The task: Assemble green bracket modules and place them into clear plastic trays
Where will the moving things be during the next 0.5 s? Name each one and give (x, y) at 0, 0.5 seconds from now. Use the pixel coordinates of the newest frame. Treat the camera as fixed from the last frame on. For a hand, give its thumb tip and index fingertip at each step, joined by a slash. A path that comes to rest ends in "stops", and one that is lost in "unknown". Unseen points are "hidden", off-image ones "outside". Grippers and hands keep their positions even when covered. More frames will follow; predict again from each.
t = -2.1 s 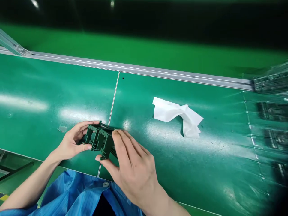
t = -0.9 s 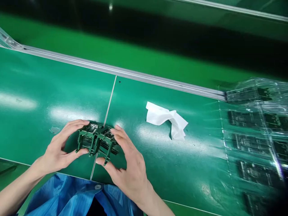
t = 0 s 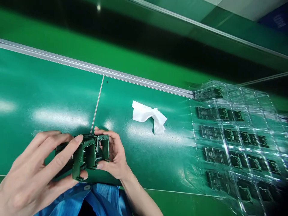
green bracket module: (77, 156) (75, 144)
green bracket module: (101, 149) (94, 146)
left hand: (77, 168)/(79, 138) (74, 153)/(72, 130)
right hand: (97, 167)/(103, 134) (87, 157)/(99, 133)

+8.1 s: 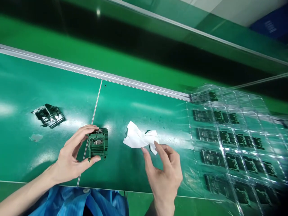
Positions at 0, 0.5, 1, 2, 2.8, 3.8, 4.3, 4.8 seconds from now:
green bracket module: (49, 116) (49, 116) (49, 116) (85, 146) (82, 148) (84, 148) (82, 147) (70, 128)
green bracket module: (98, 143) (98, 155) (108, 141) (103, 145) (101, 152) (103, 149) (101, 148) (130, 138)
left hand: (97, 153)/(96, 129) (98, 157)/(104, 136) (56, 137)/(26, 119) (87, 154)/(90, 128) (80, 158)/(84, 132) (82, 158)/(87, 132) (80, 151)/(87, 131) (45, 140)/(67, 150)
right hand: (145, 147)/(151, 140) (104, 173)/(114, 135) (111, 150)/(117, 130) (104, 156)/(110, 129) (97, 165)/(105, 136) (100, 160)/(106, 133) (100, 158)/(105, 134) (128, 155)/(126, 159)

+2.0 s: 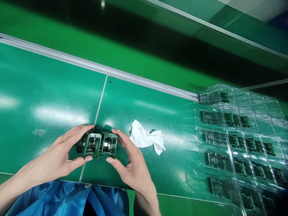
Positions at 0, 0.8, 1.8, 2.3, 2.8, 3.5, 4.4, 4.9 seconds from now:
green bracket module: (90, 144) (86, 146) (88, 146) (87, 145) (75, 126) (81, 121) (84, 128) (88, 129)
green bracket module: (108, 145) (107, 152) (107, 148) (106, 147) (138, 138) (126, 123) (134, 137) (106, 133)
left hand: (91, 152)/(95, 126) (84, 156)/(89, 130) (86, 155)/(92, 129) (84, 148)/(91, 128) (49, 136)/(71, 148) (74, 118)/(78, 115) (85, 136)/(80, 116) (90, 137)/(89, 117)
right hand: (108, 156)/(116, 128) (102, 165)/(112, 136) (104, 158)/(111, 132) (104, 157)/(111, 133) (134, 156)/(132, 161) (140, 126)/(132, 121) (131, 142)/(148, 129) (107, 143)/(112, 124)

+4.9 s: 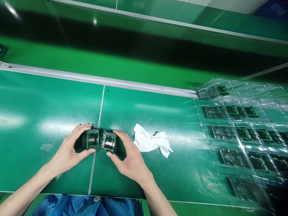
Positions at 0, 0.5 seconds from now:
right hand: (111, 151)/(114, 131) (120, 147)/(124, 126)

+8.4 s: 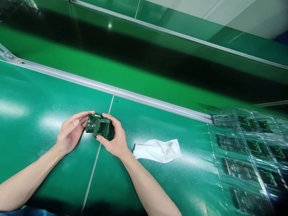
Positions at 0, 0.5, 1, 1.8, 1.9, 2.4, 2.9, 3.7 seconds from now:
green bracket module: (99, 126) (98, 127) (98, 129) (98, 130) (98, 130) (97, 125) (97, 128) (90, 132)
left hand: (79, 117)/(89, 112) (80, 118)/(89, 114) (83, 118)/(91, 115) (90, 122)/(96, 117) (91, 125)/(97, 118) (93, 132)/(91, 111) (95, 136)/(93, 112) (91, 132)/(95, 120)
right hand: (95, 135)/(104, 114) (93, 137)/(104, 116) (88, 142)/(103, 119) (88, 138)/(102, 117) (88, 139)/(102, 117) (95, 136)/(109, 110) (100, 133)/(103, 114) (102, 133)/(95, 124)

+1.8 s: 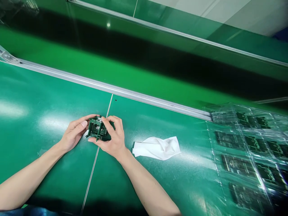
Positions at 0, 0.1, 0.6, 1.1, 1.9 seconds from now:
green bracket module: (97, 128) (97, 129) (96, 123) (97, 126) (90, 130)
left hand: (89, 120)/(96, 116) (90, 123)/(96, 117) (92, 130)/(90, 109) (95, 135)/(92, 110) (91, 130)/(94, 119)
right hand: (88, 136)/(101, 115) (87, 137)/(101, 115) (94, 134)/(108, 108) (100, 131)/(102, 112) (101, 132)/(94, 123)

